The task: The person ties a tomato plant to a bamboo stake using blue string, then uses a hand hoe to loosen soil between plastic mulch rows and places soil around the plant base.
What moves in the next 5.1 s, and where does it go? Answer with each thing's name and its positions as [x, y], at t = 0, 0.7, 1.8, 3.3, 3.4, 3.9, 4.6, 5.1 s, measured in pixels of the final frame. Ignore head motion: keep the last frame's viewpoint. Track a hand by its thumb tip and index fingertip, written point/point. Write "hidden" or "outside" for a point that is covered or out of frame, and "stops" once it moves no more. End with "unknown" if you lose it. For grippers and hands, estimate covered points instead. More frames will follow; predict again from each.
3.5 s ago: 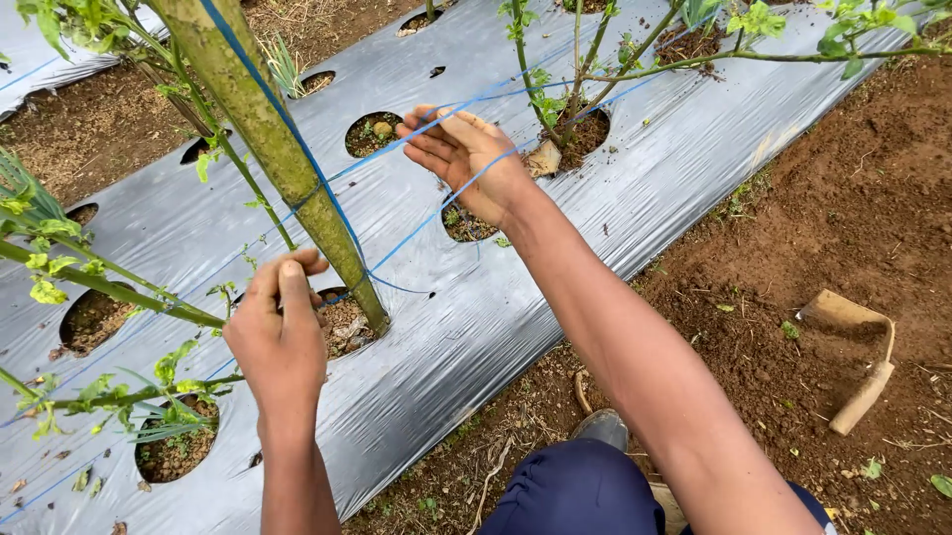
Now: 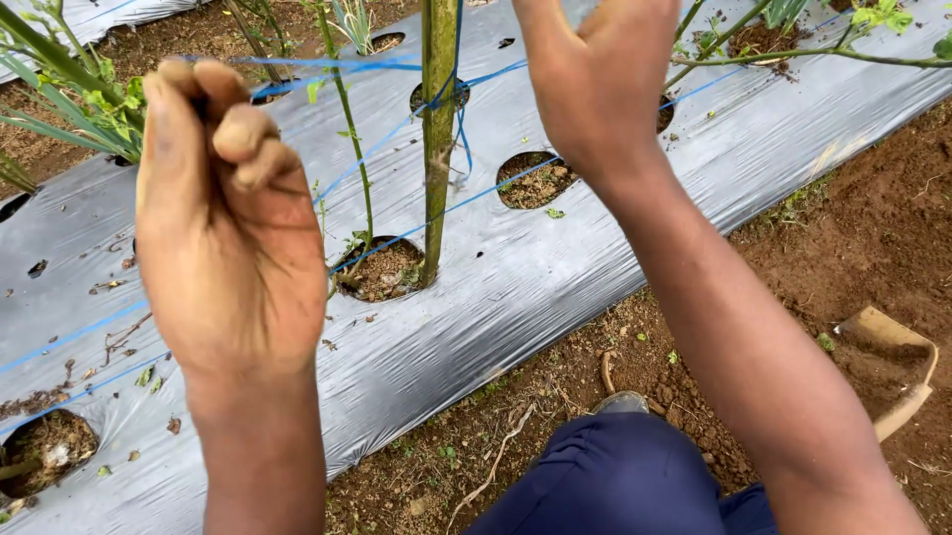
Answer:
blue string: [387, 67] [466, 138] [446, 84] [449, 98] [449, 107] [456, 113] [449, 94] [443, 102]
left hand: [184, 102]/[202, 82] [523, 241]/[510, 202] [449, 40]/[447, 53] [439, 115]/[420, 115] [446, 123]/[416, 123] [462, 152]/[411, 129] [470, 101]/[430, 87] [468, 111]/[424, 101]

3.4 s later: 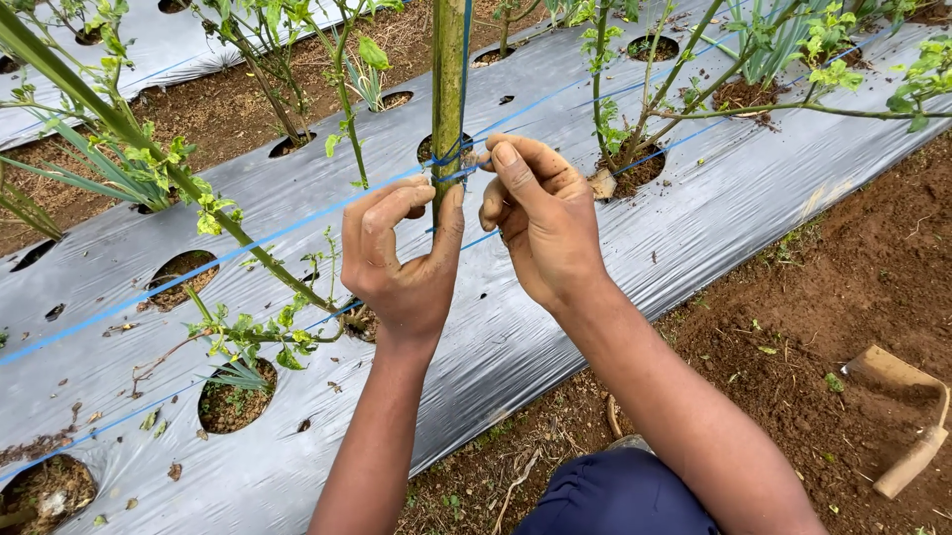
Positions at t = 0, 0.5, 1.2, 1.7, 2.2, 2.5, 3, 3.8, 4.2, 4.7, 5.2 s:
left hand: [453, 183]/[426, 185] [467, 208]/[420, 189] [474, 163]/[438, 151] [472, 172]/[433, 163] [469, 173]/[436, 177] [476, 180]/[435, 179] [457, 167]/[461, 163] [460, 153]/[457, 154] [444, 174]/[443, 173] [512, 210]/[492, 208] [658, 324]/[663, 311]
right hand: [501, 148]/[488, 140] [500, 154]/[493, 157] [481, 134]/[479, 137] [468, 148]/[464, 152] [470, 153]/[464, 157] [476, 153]/[461, 171] [478, 152]/[463, 171] [473, 150]/[454, 158] [465, 150]/[459, 150] [512, 145]/[507, 130] [750, 285]/[747, 273]

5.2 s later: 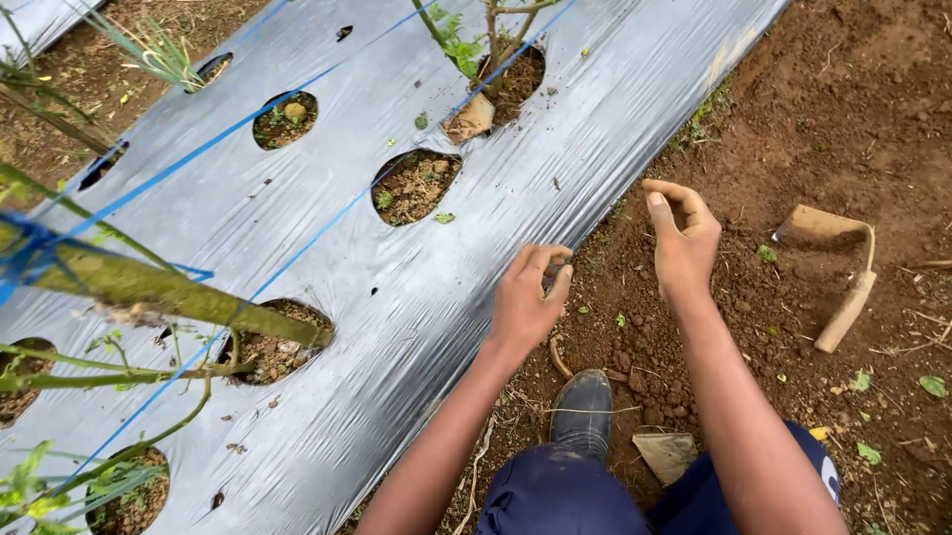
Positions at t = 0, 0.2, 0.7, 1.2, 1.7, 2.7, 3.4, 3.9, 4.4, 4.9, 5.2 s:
handful of brown soil: hidden hidden [671, 311] [687, 262] [688, 295] [646, 238] [534, 80] [505, 97] [496, 86] [499, 74] [516, 79]
left hand: [566, 271]/[568, 255] [622, 316]/[619, 281] [669, 314]/[671, 288] [697, 245]/[690, 228] [679, 262]/[686, 254] [614, 188]/[639, 189] [486, 83]/[493, 85] [442, 58]/[438, 66] [456, 10]/[474, 10] [458, 39]/[470, 23] [434, 40]/[454, 36]
right hand: [652, 201]/[647, 188] [722, 266]/[741, 258] [695, 292]/[698, 278] [685, 264]/[688, 253] [721, 279]/[708, 263] [674, 222]/[666, 214] [564, 41]/[553, 43] [526, 35]/[524, 46] [513, 82]/[517, 68] [494, 99]/[520, 53] [524, 100]/[544, 54]

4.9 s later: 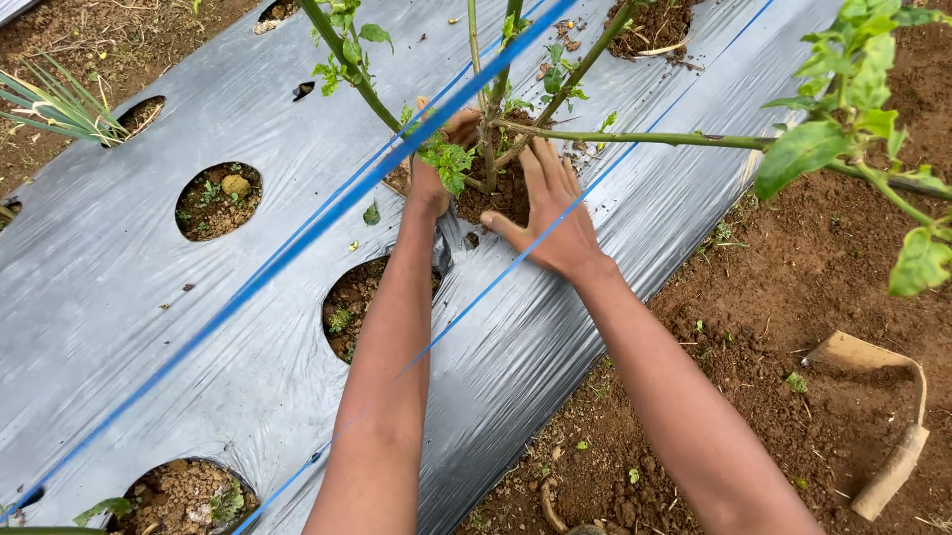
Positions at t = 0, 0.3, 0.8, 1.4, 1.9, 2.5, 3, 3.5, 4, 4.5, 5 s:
hand hoe with wooden handle: [895, 413] [895, 413] [895, 413] [902, 405] [811, 407] [717, 409] [718, 499] [678, 486] [704, 433] [652, 397] [610, 519]
left hand: [443, 127]/[460, 107] [412, 123]/[439, 115] [558, 498]/[567, 479] outside outside/[591, 509] outside/[575, 516] outside outside/[559, 529] outside/[568, 514] outside outside/[534, 518]
right hand: [486, 204]/[523, 145] [525, 216]/[555, 162] [915, 521]/outside [893, 416]/[867, 390] [874, 400]/[846, 401] [702, 439]/[686, 446] outside [654, 534]/outside [724, 488]/[687, 501] [649, 433]/[624, 456] outside

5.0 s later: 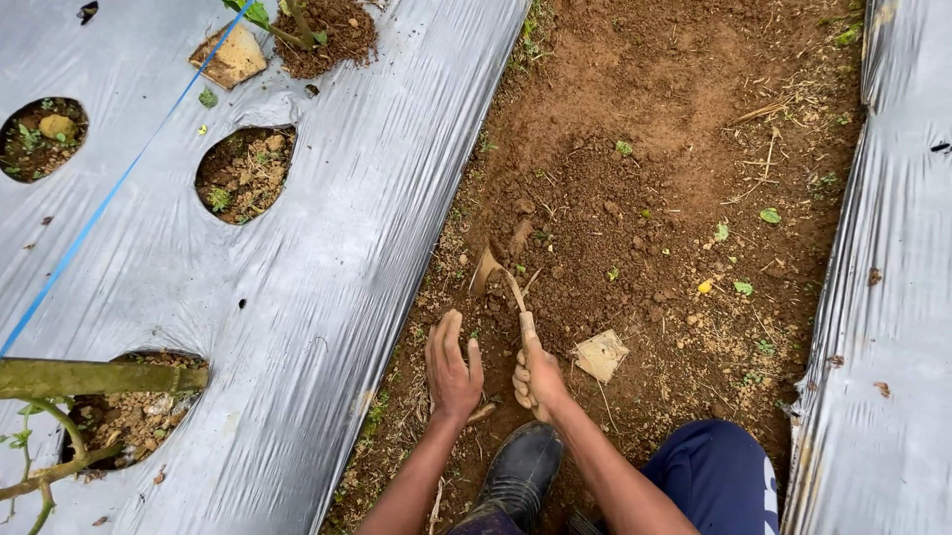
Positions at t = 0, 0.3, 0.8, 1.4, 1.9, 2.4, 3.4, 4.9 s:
hand hoe with wooden handle: [518, 300] [556, 195] [539, 296] [534, 255] [563, 186] [542, 286] [554, 209] [612, 162]
left hand: [468, 344]/[456, 318] [493, 337]/[474, 306] [488, 338]/[468, 309] [499, 339]/[475, 306] [509, 336]/[491, 303] [503, 337]/[480, 303] [507, 334]/[482, 299] [531, 357]/[503, 301]
right hand: [533, 336]/[520, 362] [559, 225]/[545, 244] [537, 329]/[542, 351] [539, 289]/[539, 307] [561, 214]/[561, 231] [550, 321]/[551, 338] [554, 243]/[553, 259] [611, 200]/[607, 214]

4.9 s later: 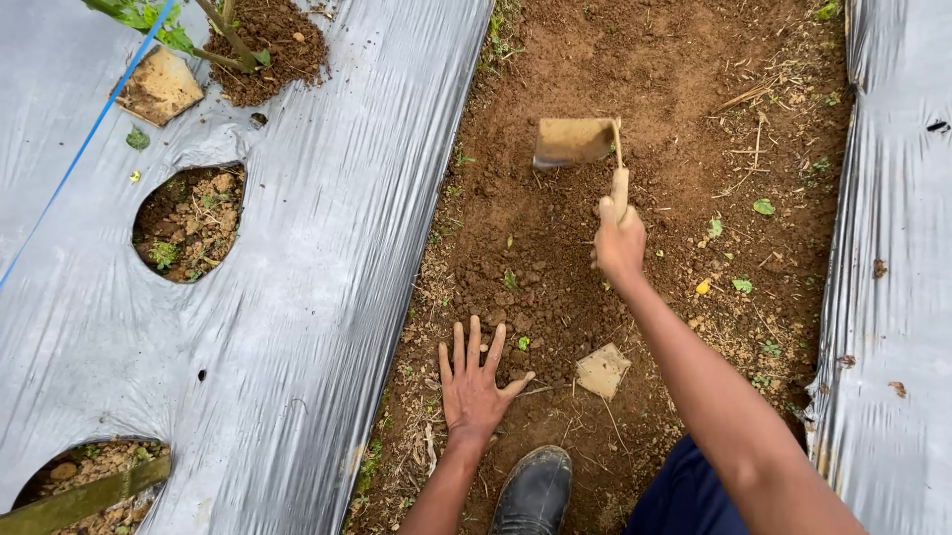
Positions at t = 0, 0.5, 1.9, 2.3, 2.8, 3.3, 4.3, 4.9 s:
hand hoe with wooden handle: [608, 169] [603, 241] [653, 171] [626, 192] stops
left hand: [533, 378]/[499, 322] [533, 379]/[500, 325] [530, 378]/[498, 325] [532, 319]/[496, 273] [552, 276]/[527, 255] [514, 250]/[521, 263] [525, 308]/[507, 268] [553, 300]/[540, 301]
right hand: [607, 205]/[602, 219] [581, 273]/[580, 281] [637, 183]/[630, 189] [612, 229]/[608, 226] [565, 268]/[551, 257] [593, 270]/[575, 279] [611, 264]/[614, 253] [581, 291]/[579, 291]

